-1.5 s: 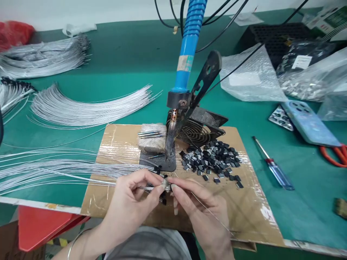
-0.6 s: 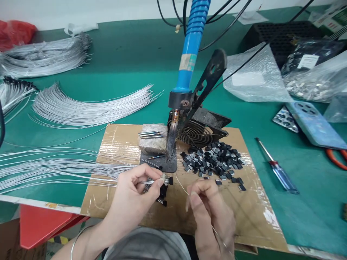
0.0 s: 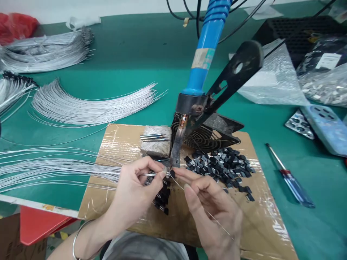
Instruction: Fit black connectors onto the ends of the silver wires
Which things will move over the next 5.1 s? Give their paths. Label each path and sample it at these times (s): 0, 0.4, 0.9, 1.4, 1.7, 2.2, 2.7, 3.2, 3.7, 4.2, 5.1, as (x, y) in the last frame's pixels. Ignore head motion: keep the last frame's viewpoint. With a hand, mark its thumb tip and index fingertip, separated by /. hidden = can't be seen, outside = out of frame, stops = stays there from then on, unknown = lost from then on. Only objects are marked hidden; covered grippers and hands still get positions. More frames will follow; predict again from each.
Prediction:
thin solder wire: (203, 208) (202, 200) (204, 200) (204, 201) (204, 201) (204, 202) (204, 203) (204, 204) (204, 204) (204, 206) (205, 210)
left hand: (165, 173)/(162, 179) (167, 166)/(166, 172) (166, 167)/(164, 172) stops
right hand: (184, 185)/(187, 199) (185, 178)/(189, 192) (185, 176)/(190, 192) (185, 177)/(188, 191) (184, 177)/(188, 192) (183, 179)/(187, 191) (183, 179)/(187, 191) (182, 180)/(186, 191) (181, 178)/(185, 190) (180, 180)/(185, 190) (180, 179)/(183, 188)

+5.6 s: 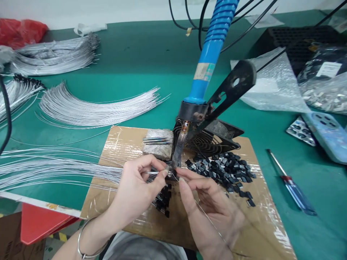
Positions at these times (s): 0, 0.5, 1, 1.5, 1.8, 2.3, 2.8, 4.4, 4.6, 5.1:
thin solder wire: (206, 215) (206, 216) (207, 217) (206, 218) (206, 218) (206, 218) (213, 217) hidden hidden hidden
left hand: (167, 172)/(166, 176) (169, 172)/(166, 177) (168, 173)/(166, 177) (168, 173)/(166, 177) (167, 173)/(165, 177) (166, 173)/(165, 178) (163, 174)/(162, 180) (116, 120)/(120, 122) (123, 119)/(122, 115) (107, 107)/(109, 110)
right hand: (180, 183)/(184, 193) (179, 182)/(183, 189) (179, 182)/(182, 191) (179, 182)/(182, 190) (180, 182)/(182, 190) (178, 183)/(181, 190) (189, 182)/(194, 186) (252, 189)/(227, 188) (249, 186)/(229, 188) (246, 186)/(227, 187)

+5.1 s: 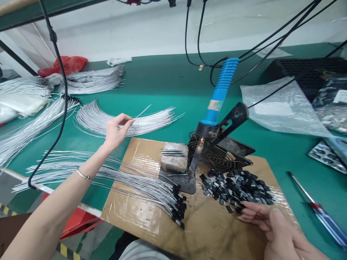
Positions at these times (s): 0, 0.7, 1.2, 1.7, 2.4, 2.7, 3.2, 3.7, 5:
thin solder wire: hidden (213, 241) (218, 241) (214, 237) (222, 229) (220, 228) (223, 226) (221, 227) (222, 230)
pair of silver wires: (113, 128) (126, 175) (118, 180) (121, 177) (131, 180) (129, 181) (129, 185) stops
left hand: (133, 121)/(133, 123) (151, 198)/(141, 199) (155, 202)/(147, 204) (178, 212)/(179, 217) (189, 202)/(180, 208) (187, 202)/(181, 209) (190, 211)/(181, 214) (184, 203)/(181, 211) (182, 200)/(180, 211)
right hand: (266, 206)/(247, 206) (191, 232)/(187, 236) (186, 217)/(189, 235) (189, 219)/(188, 231) (198, 207)/(190, 201) (191, 209)/(187, 205) (193, 211)/(190, 215) (195, 206)/(190, 210) (192, 208)/(189, 207)

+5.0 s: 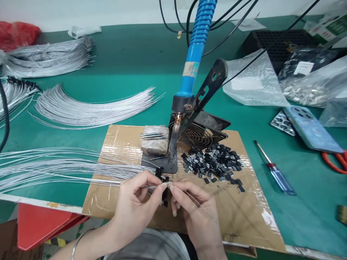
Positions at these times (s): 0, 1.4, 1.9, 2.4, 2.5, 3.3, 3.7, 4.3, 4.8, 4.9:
thin solder wire: (198, 204) (198, 204) (201, 205) (212, 197) (224, 202) (219, 214) (222, 202) (204, 200) stops
small black connector: hidden hidden hidden hidden hidden (190, 176) (189, 177) (172, 180) (170, 183) (170, 183)
left hand: (162, 183)/(161, 193) (164, 183)/(162, 194) (162, 184)/(162, 196) (162, 182)/(162, 189) (162, 182)/(163, 187) (161, 182)/(163, 189) (161, 181)/(163, 188) (162, 181)/(161, 184) (164, 181)/(164, 186) (165, 182)/(164, 187)
right hand: (172, 189)/(169, 189) (175, 188)/(170, 187) (174, 187)/(170, 191) (207, 180)/(185, 178) (199, 177)/(190, 173) (193, 178)/(191, 177) (190, 179)/(191, 179) (174, 178)/(173, 177) (172, 179)/(170, 179) (172, 179)/(170, 178)

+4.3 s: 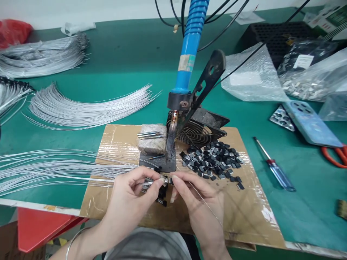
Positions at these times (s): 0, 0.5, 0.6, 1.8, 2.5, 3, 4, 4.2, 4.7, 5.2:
thin solder wire: (203, 200) (201, 201) (201, 201) (201, 202) (201, 201) (201, 202) (196, 203) (195, 200) (197, 194) (197, 192)
pair of silver wires: (100, 182) (101, 183) (101, 183) (102, 182) (102, 181) (103, 180) (101, 173) (101, 171) (102, 165) (102, 163)
small black connector: (170, 181) (168, 183) (168, 183) (169, 184) (169, 184) (169, 184) (168, 173) (168, 171) (168, 163) (169, 161)
left hand: (160, 181)/(160, 185) (162, 182)/(162, 186) (163, 182)/(162, 187) (162, 181)/(162, 187) (163, 182)/(164, 189) (163, 182)/(165, 190) (161, 173)/(160, 179) (162, 171)/(161, 176) (163, 163)/(162, 167) (164, 160)/(163, 165)
right hand: (172, 178)/(171, 177) (170, 179)/(168, 179) (170, 179)/(168, 178) (170, 180)/(168, 179) (170, 180)/(168, 180) (171, 180)/(169, 180) (183, 185)/(184, 195) (179, 186)/(183, 195) (179, 176)/(183, 186) (181, 174)/(184, 185)

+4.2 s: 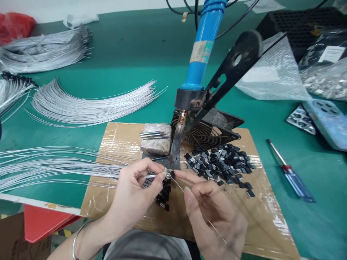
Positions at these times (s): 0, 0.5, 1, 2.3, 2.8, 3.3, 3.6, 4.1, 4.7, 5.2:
thin solder wire: (201, 209) (204, 203) (204, 200) (204, 201) (204, 202) stops
pair of silver wires: (100, 173) (101, 167) (101, 164) (98, 166) stops
small black connector: (172, 175) (172, 166) stops
left hand: (165, 174)/(164, 180) (166, 165)/(165, 170) (168, 163)/(167, 168) (167, 165)/(165, 169) stops
right hand: (183, 191)/(188, 202) (184, 180)/(188, 193) (186, 178)/(189, 191) (184, 179)/(187, 190) (184, 177)/(186, 188) (182, 178)/(185, 188) stops

